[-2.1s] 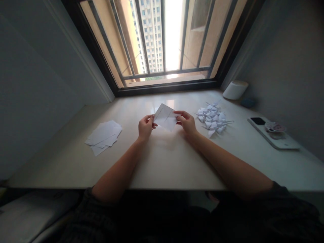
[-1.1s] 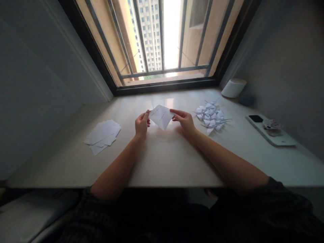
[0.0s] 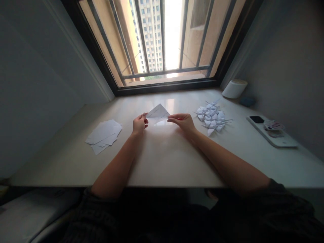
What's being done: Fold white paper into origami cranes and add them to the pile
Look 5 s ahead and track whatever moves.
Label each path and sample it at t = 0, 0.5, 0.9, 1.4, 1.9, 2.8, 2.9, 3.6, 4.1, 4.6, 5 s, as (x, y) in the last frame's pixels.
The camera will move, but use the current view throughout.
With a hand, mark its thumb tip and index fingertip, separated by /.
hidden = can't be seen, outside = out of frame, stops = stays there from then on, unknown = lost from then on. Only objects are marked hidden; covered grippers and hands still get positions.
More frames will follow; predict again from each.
white paper sheet: (159, 112) (163, 110) (163, 111) (163, 110) (163, 115) (165, 121) (165, 121) (164, 122) stops
left hand: (147, 112)/(149, 114) (152, 110)/(153, 109) (156, 113)/(156, 116) (153, 112)/(154, 115) (160, 117)/(158, 113) (164, 119)/(163, 114) (164, 119)/(162, 113) (163, 119)/(161, 114) (162, 119)/(162, 114) (163, 120)/(162, 116) (164, 120)/(163, 118)
right hand: (168, 119)/(168, 118) (175, 111)/(175, 115) (175, 110)/(174, 115) (174, 110)/(175, 115) (173, 114)/(172, 112) (168, 119)/(167, 113) stops

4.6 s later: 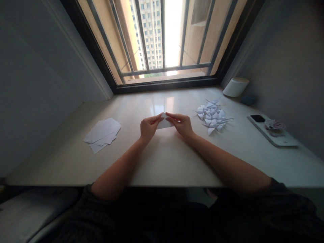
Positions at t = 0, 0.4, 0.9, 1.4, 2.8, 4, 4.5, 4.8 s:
white paper sheet: (164, 122) (164, 122) (162, 116) (163, 116) (165, 113) (168, 115) (164, 115) (162, 112)
left hand: (163, 119)/(162, 114) (164, 119)/(163, 117) (158, 113)/(157, 113) (159, 114)/(159, 114) (167, 120)/(166, 121) (170, 122)/(169, 123) (167, 122)/(165, 123) (159, 114)/(151, 109)
right hand: (167, 118)/(166, 114) (167, 119)/(166, 114) (166, 117)/(167, 116) (165, 118)/(165, 122) (167, 116)/(168, 121) (182, 108)/(181, 114) (174, 111)/(173, 107) (169, 115)/(172, 115)

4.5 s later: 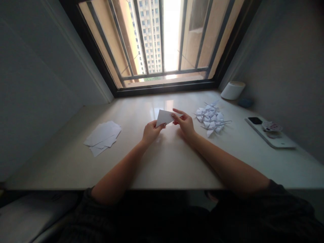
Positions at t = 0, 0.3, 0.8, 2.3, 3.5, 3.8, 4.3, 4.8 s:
left hand: (167, 125)/(165, 126) (159, 117)/(151, 112) (164, 120)/(163, 120) (146, 113)/(148, 113) (154, 113)/(158, 117) (152, 114)/(154, 112) (164, 120)/(164, 124) (160, 118)/(160, 120)
right hand: (173, 114)/(173, 110) (169, 118)/(171, 118) (168, 118)/(171, 121) (160, 129)/(161, 132) (170, 117)/(171, 122) (169, 118)/(171, 124) (173, 114)/(173, 120) (169, 118)/(170, 120)

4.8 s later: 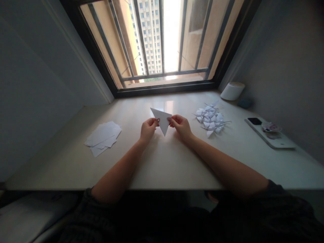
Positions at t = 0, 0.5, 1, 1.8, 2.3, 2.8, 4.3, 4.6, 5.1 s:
white paper sheet: (163, 119) (166, 118) (166, 118) (161, 114) (161, 116) (163, 116) (165, 125) stops
left hand: (160, 119)/(160, 121) (167, 123)/(165, 116) (168, 124)/(167, 117) (153, 113)/(155, 119) (155, 116)/(155, 121) (159, 118)/(158, 123) (164, 122)/(163, 117) stops
right hand: (169, 118)/(170, 121) (166, 122)/(169, 124) (167, 120)/(168, 123) (172, 117)/(175, 120) (164, 127)/(166, 114) (170, 118)/(171, 118) (169, 118)/(169, 115) stops

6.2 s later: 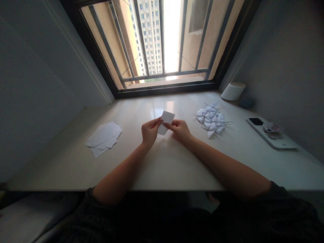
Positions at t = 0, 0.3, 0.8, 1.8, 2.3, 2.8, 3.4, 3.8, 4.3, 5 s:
white paper sheet: (166, 122) (163, 122) (164, 122) (167, 121) (160, 116) (165, 112) (160, 117) (160, 119) (160, 117) (161, 113)
left hand: (163, 121)/(161, 117) (160, 119)/(159, 116) (162, 119)/(161, 117) (170, 127)/(168, 129) (156, 116)/(153, 115) (163, 121)/(161, 119) (152, 114)/(151, 115) (150, 115)/(149, 118) (148, 114)/(148, 116) (151, 115)/(150, 118)
right hand: (165, 124)/(166, 127) (165, 123)/(166, 129) (166, 122)/(167, 127) (177, 115)/(178, 120) (168, 120)/(170, 125) (165, 123)/(167, 128) (160, 130)/(163, 134) (160, 132)/(163, 136) (161, 128)/(164, 132) (171, 117)/(169, 122)

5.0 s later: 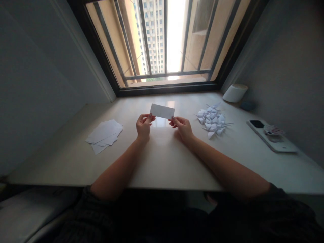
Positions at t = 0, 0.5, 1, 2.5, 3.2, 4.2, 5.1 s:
white paper sheet: (163, 112) (166, 120) (167, 117) (166, 115) (164, 116) (165, 115) (165, 124)
left hand: (152, 114)/(151, 117) (157, 115)/(156, 118) (162, 119)/(159, 116) (159, 117)/(161, 120) (156, 119)/(156, 119) (160, 116)/(158, 116) (165, 122)/(164, 116)
right hand: (172, 116)/(169, 121) (171, 118)/(169, 118) (171, 118)/(171, 119) (177, 115)/(178, 113) (171, 119)/(175, 118) (173, 116)/(174, 120) (170, 119)/(169, 114)

